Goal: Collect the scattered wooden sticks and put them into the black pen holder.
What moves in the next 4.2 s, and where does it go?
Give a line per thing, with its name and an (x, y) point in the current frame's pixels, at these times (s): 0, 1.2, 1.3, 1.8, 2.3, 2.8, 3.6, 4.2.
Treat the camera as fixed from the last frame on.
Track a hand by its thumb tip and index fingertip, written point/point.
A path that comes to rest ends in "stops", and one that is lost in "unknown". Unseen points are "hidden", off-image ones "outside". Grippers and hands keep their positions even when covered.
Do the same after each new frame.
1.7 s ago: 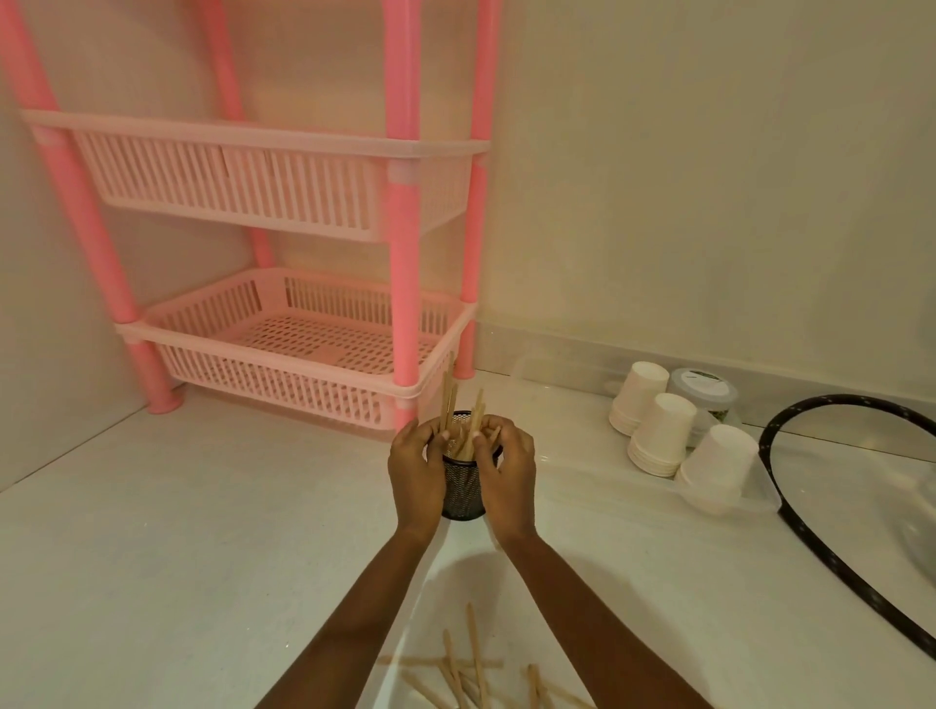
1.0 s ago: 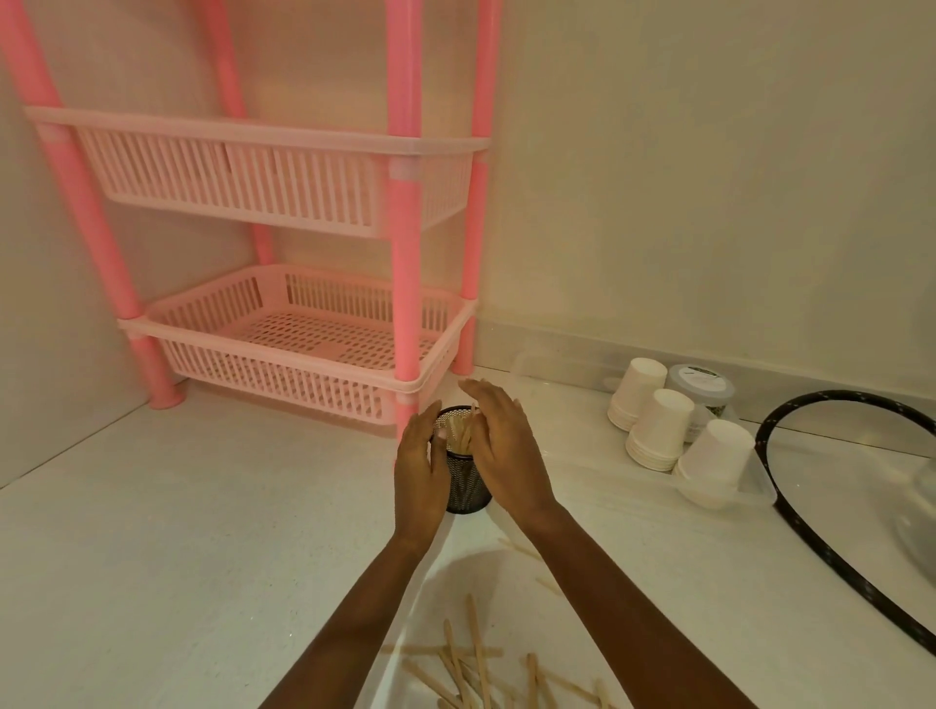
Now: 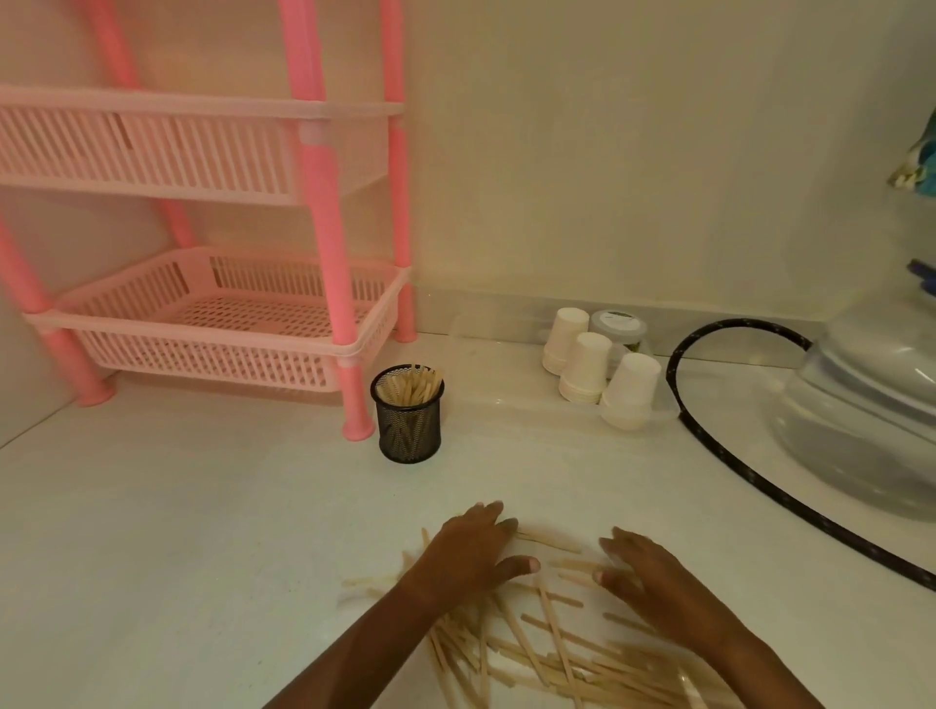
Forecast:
bunch of wooden sticks: (585, 567) (606, 582) (608, 578) (643, 509) (631, 457) (485, 348) (414, 362) (420, 372)
few wooden sticks: (541, 541) (564, 568) (564, 567) (571, 546) (526, 430) (378, 328) (380, 383) hidden
left hand: (534, 562)/(515, 517) (553, 555)/(547, 539) (550, 559)/(542, 546) (519, 616)/(531, 592) (511, 442)/(525, 449) (379, 339)/(389, 324) (375, 377)/(382, 364) (401, 359)/(407, 342)
right hand: (592, 566)/(594, 529) (622, 576)/(601, 564) (629, 575)/(605, 556) (653, 525)/(641, 533) (625, 449)/(615, 435) (477, 343)/(465, 331) (415, 363)/(404, 364) (418, 381)/(419, 358)

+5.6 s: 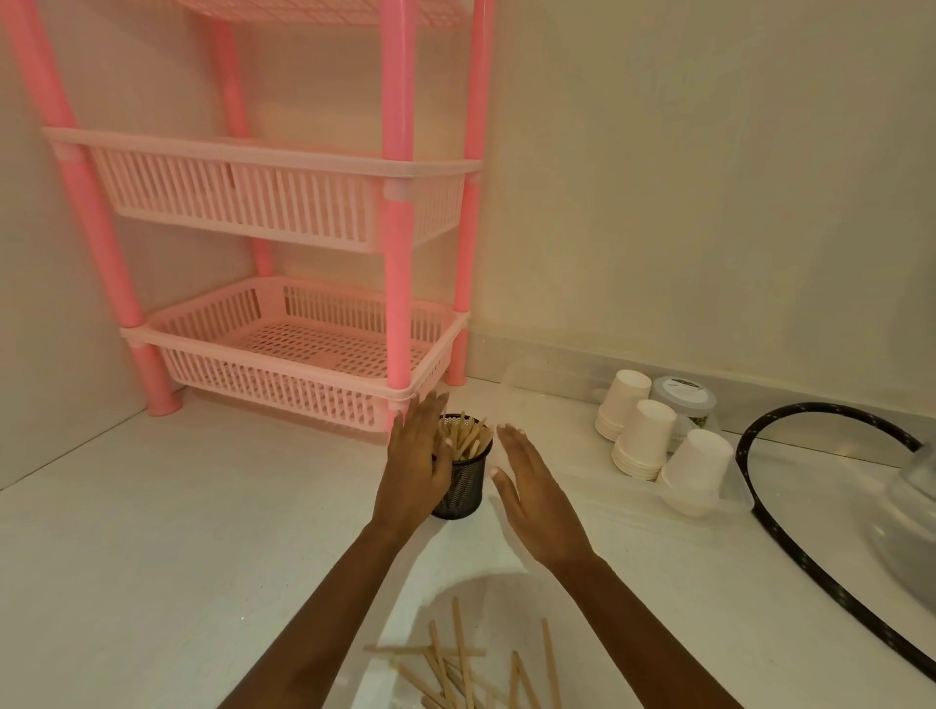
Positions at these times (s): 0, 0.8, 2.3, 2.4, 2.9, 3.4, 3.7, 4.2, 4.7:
bunch of wooden sticks: hidden outside (487, 502) (471, 456) (458, 401) hidden hidden hidden hidden
few wooden sticks: hidden hidden (541, 601) (539, 601) (538, 607) (539, 611) (533, 610) (532, 611) (521, 599)
left hand: (443, 435)/(442, 388) outside/(496, 626) (467, 505)/(475, 505) (462, 474)/(472, 477) (455, 410)/(464, 405) (463, 431)/(457, 407) (463, 436)/(466, 400) (468, 582)/(474, 568) (456, 634)/(459, 610)
right hand: (490, 465)/(495, 421) outside/(548, 649) (581, 600)/(558, 586) (579, 594)/(553, 582) (574, 598)/(554, 591) (568, 600)/(550, 593) (557, 595)/(547, 586) (552, 658)/(554, 638) outside/(572, 671)

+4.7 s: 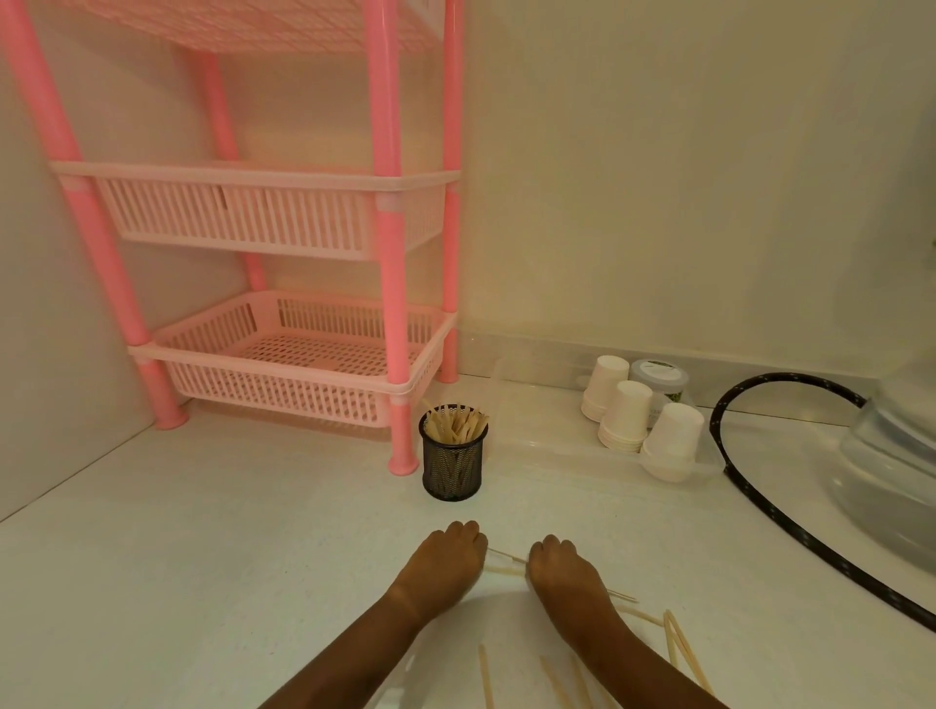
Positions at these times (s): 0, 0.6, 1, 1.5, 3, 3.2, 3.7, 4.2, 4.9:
few wooden sticks: (524, 563) (524, 553) (530, 502) (503, 377) hidden hidden hidden hidden hidden
few wooden sticks: (490, 569) (497, 556) (480, 483) (443, 383) hidden hidden hidden hidden hidden
few wooden sticks: hidden hidden hidden hidden hidden hidden (680, 679) (678, 670) (666, 639)
few wooden sticks: hidden hidden hidden hidden hidden hidden outside (624, 707) (613, 613)
left hand: (467, 601)/(468, 579) (477, 553)/(473, 533) (472, 483)/(468, 487) (442, 387)/(451, 389) (506, 471)/(516, 429) (552, 559)/(561, 512) outside/(622, 608) outside/(632, 602) (606, 593)/(614, 574)
right hand: (574, 658)/(572, 618) (551, 554)/(537, 542) (542, 504)/(542, 529) (500, 377)/(492, 375) (534, 485)/(526, 450) (588, 534)/(579, 500) (682, 677)/(690, 617) outside/(685, 670) (672, 630)/(666, 634)

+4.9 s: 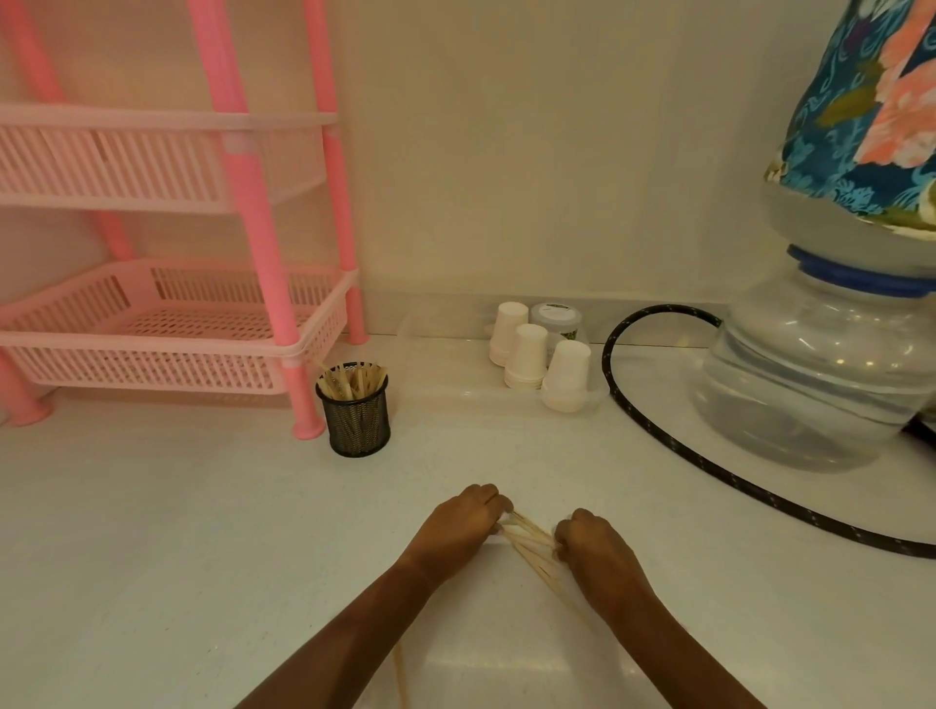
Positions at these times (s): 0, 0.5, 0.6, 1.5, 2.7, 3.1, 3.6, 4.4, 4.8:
few wooden sticks: (556, 545) (561, 517) (576, 498) (592, 484) (386, 346) (375, 357) hidden hidden hidden
few wooden sticks: (512, 532) (510, 533) (515, 538) (521, 534) (342, 345) (342, 354) hidden hidden hidden
left hand: (504, 516)/(513, 498) (509, 535)/(520, 490) (515, 542)/(531, 494) (506, 515)/(505, 519) (338, 356)/(351, 354) (338, 376)/(345, 373) (332, 367)/(341, 362) (381, 402)/(373, 357) (424, 596)/(451, 505)
right hand: (559, 537)/(556, 541) (575, 517)/(576, 532) (585, 502)/(584, 514) (593, 480)/(580, 483) (385, 358)/(375, 354) (372, 369)/(368, 367) (375, 360)/(361, 338) (420, 396)/(410, 360) (508, 495)/(500, 465)

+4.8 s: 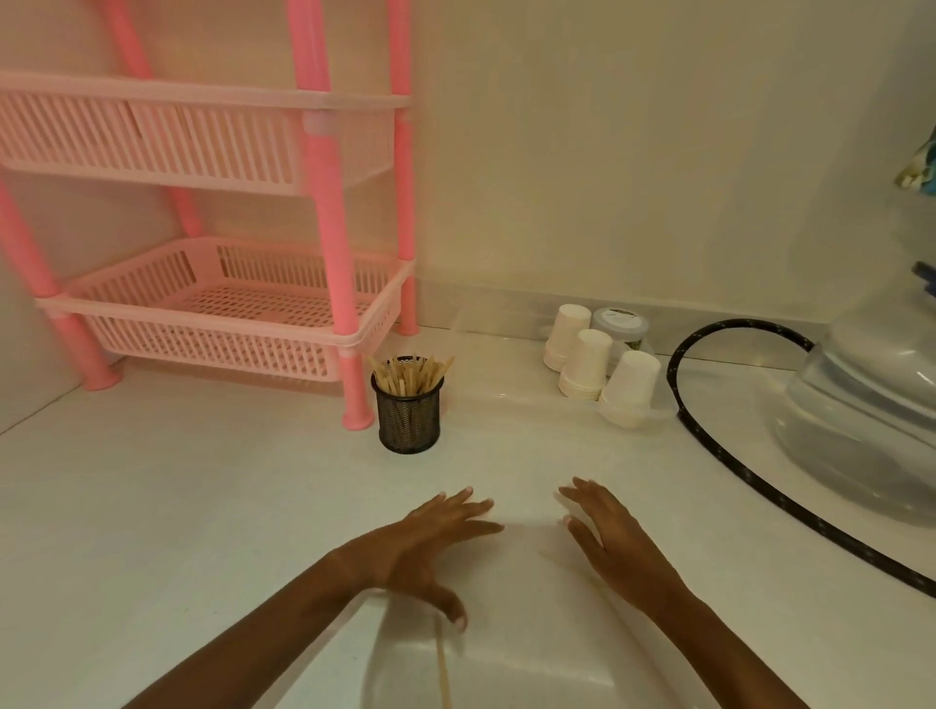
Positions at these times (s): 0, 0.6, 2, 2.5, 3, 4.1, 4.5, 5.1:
bunch of wooden sticks: (607, 592) (657, 608) (628, 620) (632, 561) (563, 511) (521, 464) (466, 340) (410, 335)
pair of wooden sticks: (442, 658) (519, 608) (574, 588) (568, 509) (563, 503) hidden hidden hidden
left hand: (470, 612)/(502, 517) (505, 582)/(518, 531) (521, 611)/(524, 594) (551, 506)/(565, 522) (560, 486)/(583, 493) (470, 463)/(469, 449) (425, 444)/(365, 408) (422, 441)/(380, 411)
right hand: (565, 514)/(556, 480) (678, 589)/(666, 569) (657, 623)/(657, 649) (631, 568)/(632, 578) (561, 497)/(561, 499) (520, 463)/(511, 465) (463, 334)/(459, 333) (403, 341)/(405, 337)

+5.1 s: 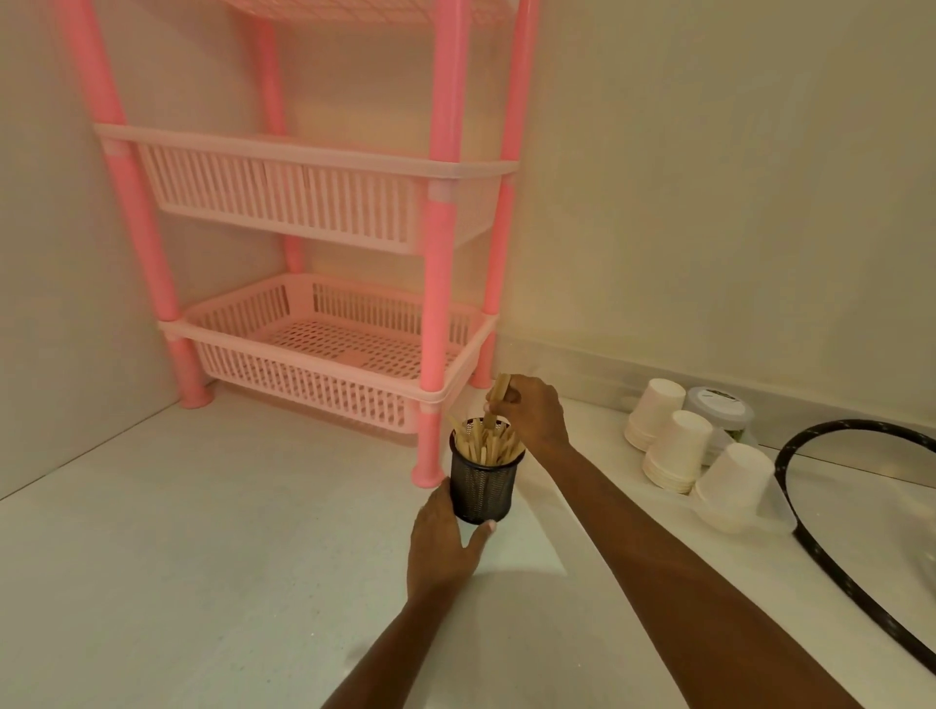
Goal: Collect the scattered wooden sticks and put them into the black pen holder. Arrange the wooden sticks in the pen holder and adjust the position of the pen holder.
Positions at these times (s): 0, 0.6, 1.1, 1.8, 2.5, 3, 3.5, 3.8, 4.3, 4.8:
black mesh pen holder: (484, 474) (484, 474) (484, 474) (501, 478) (703, 676) outside stops
bunch of wooden sticks: (496, 399) (488, 433) hidden hidden hidden hidden hidden hidden hidden hidden
left hand: (494, 514)/(452, 472) (489, 511)/(450, 476) (487, 511)/(450, 476) (458, 512)/(452, 476) (589, 517)/(610, 509) (707, 529)/(726, 533) (729, 500)/(728, 511) (601, 482)/(635, 465) (701, 534)/(739, 532) (781, 489)/(787, 484)
right hand: (489, 405)/(490, 400) (481, 395)/(485, 383) (524, 415)/(543, 393) (467, 481)/(533, 437) outside/(713, 569) unknown

